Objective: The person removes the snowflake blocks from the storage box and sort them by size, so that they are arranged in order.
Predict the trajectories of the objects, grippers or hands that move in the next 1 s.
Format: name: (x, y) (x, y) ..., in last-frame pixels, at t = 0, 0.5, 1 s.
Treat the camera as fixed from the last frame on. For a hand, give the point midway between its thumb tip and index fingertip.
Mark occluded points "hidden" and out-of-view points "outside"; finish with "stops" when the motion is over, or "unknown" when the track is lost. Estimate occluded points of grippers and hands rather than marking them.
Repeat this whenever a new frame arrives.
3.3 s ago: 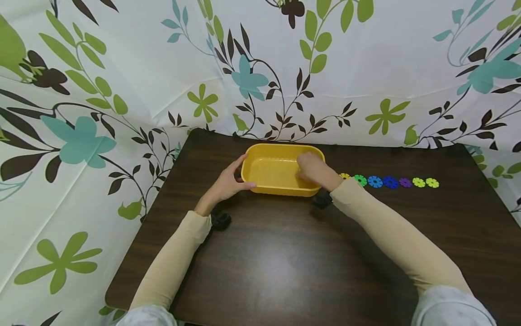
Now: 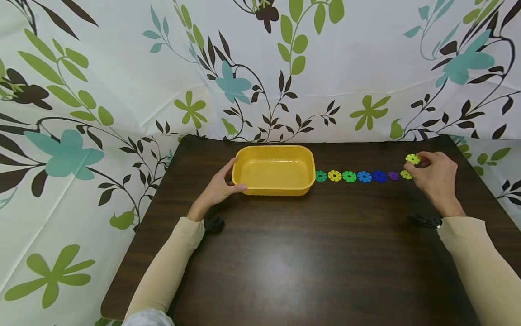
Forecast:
small lime-yellow snowflake block: (413, 159) (434, 166) (433, 173)
right hand: (417, 160) (440, 167) (443, 173)

